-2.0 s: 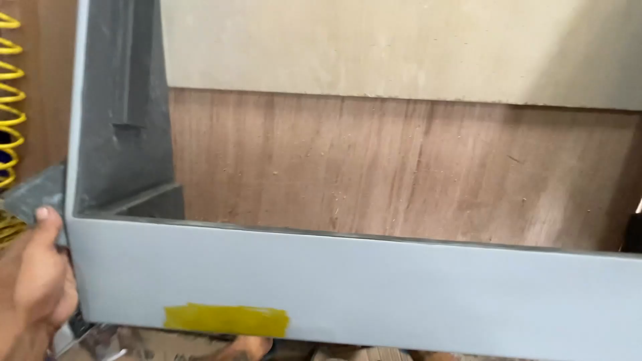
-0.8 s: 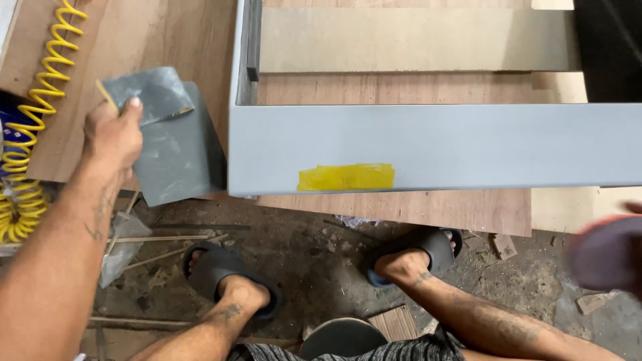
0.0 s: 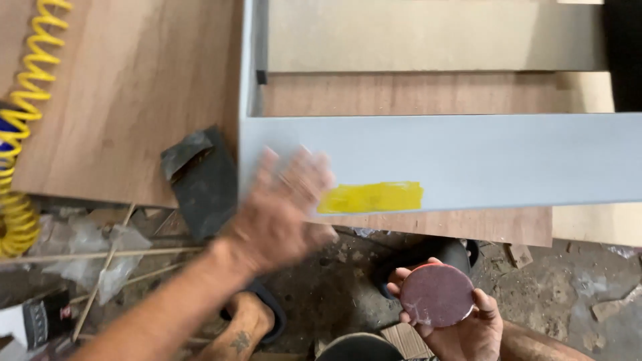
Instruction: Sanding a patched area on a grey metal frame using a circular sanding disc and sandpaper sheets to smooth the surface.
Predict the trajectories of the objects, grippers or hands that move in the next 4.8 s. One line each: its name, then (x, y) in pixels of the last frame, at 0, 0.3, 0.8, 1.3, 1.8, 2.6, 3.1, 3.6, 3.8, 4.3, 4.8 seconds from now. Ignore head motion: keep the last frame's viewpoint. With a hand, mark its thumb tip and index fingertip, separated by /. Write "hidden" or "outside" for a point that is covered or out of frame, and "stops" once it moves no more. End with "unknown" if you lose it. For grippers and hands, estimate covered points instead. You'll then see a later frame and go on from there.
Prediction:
round red and black sanding disc: (437, 295) (458, 302) (459, 290) (432, 209) (440, 213) (491, 209) (410, 213) (432, 204) (413, 219) (394, 219) (457, 201)
left hand: (322, 230)/(322, 167) (390, 247)/(391, 194) (374, 238)/(389, 194) (299, 201)/(336, 183) (297, 200)/(336, 182) (333, 208)/(370, 187) (356, 189)/(357, 130) stops
right hand: (476, 293)/(431, 265) (503, 303)/(442, 276) (498, 302)/(438, 266) (406, 230)/(428, 195) (415, 233)/(435, 196) (458, 231)/(492, 194) (386, 238)/(406, 203) (402, 230)/(421, 195) (390, 246)/(411, 206) (376, 245)/(394, 211) (425, 224)/(447, 193)

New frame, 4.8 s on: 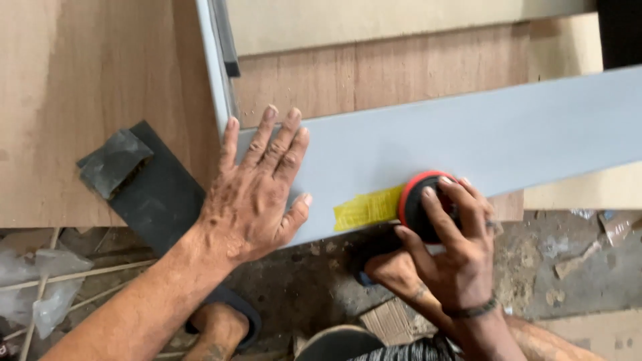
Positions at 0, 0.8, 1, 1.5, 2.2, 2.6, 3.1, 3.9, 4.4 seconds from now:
round red and black sanding disc: (430, 207) (466, 192) (458, 193) (443, 215) (439, 205) (386, 236) (415, 214) (426, 207) (398, 208)
right hand: (395, 231)/(419, 199) (430, 214)/(460, 176) (426, 208)/(453, 173) (411, 226)/(441, 191) (406, 235)/(429, 191) (371, 258)/(383, 223) (389, 249)/(403, 214) (380, 233)/(406, 193) (350, 243)/(370, 201)

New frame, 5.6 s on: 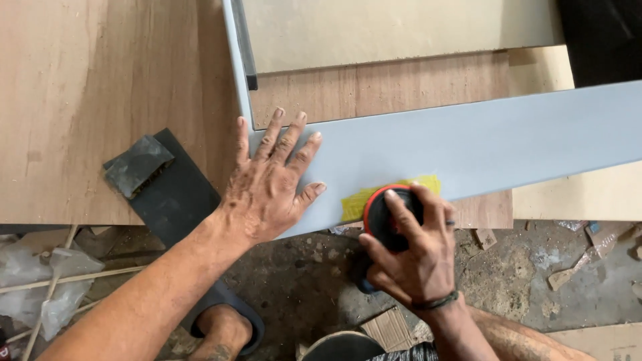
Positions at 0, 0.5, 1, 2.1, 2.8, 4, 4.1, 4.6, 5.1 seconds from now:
round red and black sanding disc: (394, 218) (375, 217) (365, 219) (361, 220) (357, 225) (360, 233) (380, 215) (382, 223) (368, 231)
right hand: (362, 242)/(386, 199) (351, 239)/(370, 196) (344, 238)/(365, 188) (341, 240)/(360, 189) (338, 245)/(355, 193) (339, 256)/(360, 204) (353, 241)/(377, 193) (355, 241)/(386, 198) (333, 237)/(369, 214)

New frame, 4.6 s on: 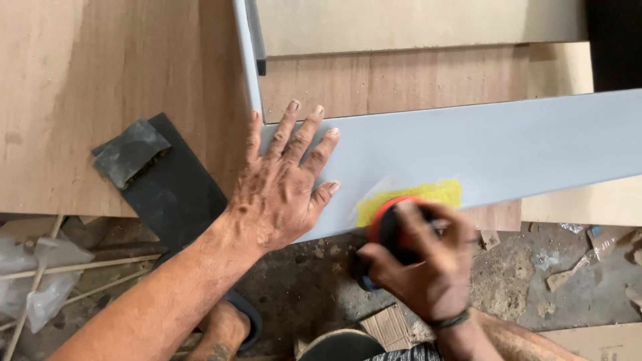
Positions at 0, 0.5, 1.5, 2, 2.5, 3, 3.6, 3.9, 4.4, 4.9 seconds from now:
round red and black sanding disc: (400, 231) (384, 238) (504, 227) (461, 258) (508, 241) (510, 239) (481, 245) (465, 247) (480, 229) (485, 228)
left hand: (338, 183)/(336, 129) (338, 184)/(337, 129) (380, 206)/(374, 165) (400, 165)/(382, 135) (392, 163)/(369, 144) (389, 162)/(369, 144) stops
right hand: (368, 247)/(408, 205) (345, 242)/(389, 222) (441, 234)/(499, 209) (421, 270)/(479, 238) (441, 253)/(504, 227) (446, 253)/(508, 224) (436, 259)/(492, 227) (431, 256)/(486, 221) (441, 244)/(492, 208) (443, 247)/(491, 209)

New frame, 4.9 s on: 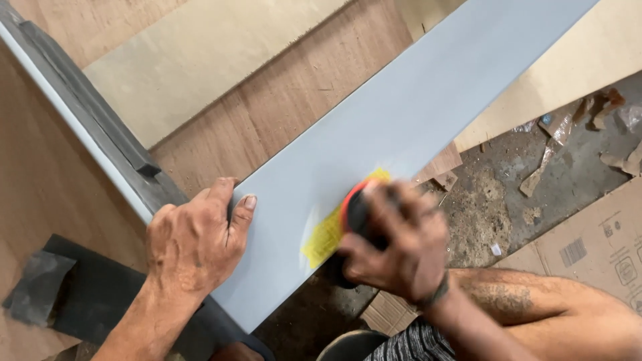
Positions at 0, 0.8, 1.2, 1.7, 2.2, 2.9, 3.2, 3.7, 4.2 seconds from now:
round red and black sanding disc: (370, 213) (372, 214) (405, 239) (408, 204) (348, 234) (369, 206) (377, 199) (385, 198) (382, 220)
right hand: (340, 249)/(366, 192) (339, 253)/(366, 199) (451, 214)/(378, 218) (401, 227)/(400, 191) (336, 265)/(335, 236) (355, 249)/(348, 225) (357, 240)/(352, 215) (362, 236)/(368, 197) (361, 256)/(367, 199)

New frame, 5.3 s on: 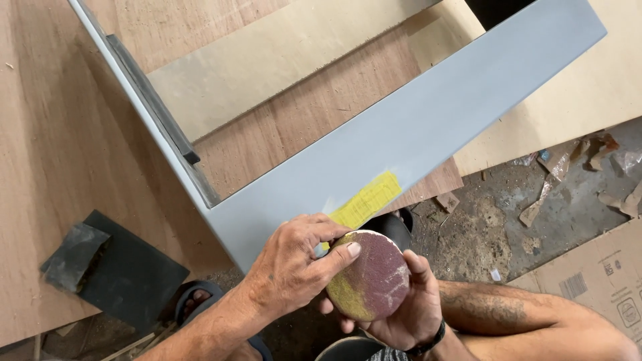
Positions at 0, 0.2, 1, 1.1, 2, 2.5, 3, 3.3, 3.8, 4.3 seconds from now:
round red and black sanding disc: (367, 276) (371, 279) (367, 283) (366, 283) (382, 218) (417, 182) (343, 236) (348, 235) (387, 216) (389, 196)
left hand: (354, 245)/(360, 245) (353, 240)/(356, 250) (357, 246)/(341, 265) (355, 244)/(344, 266) (292, 186)/(271, 164) stops
right hand: (405, 251)/(340, 254) (410, 252)/(341, 265) (400, 253)/(333, 270) (398, 252)/(331, 271) (362, 240)/(380, 198) (382, 210)/(406, 175) (339, 253)/(354, 211) (347, 251)/(358, 208) (371, 242)/(385, 201) (374, 228)/(388, 188)

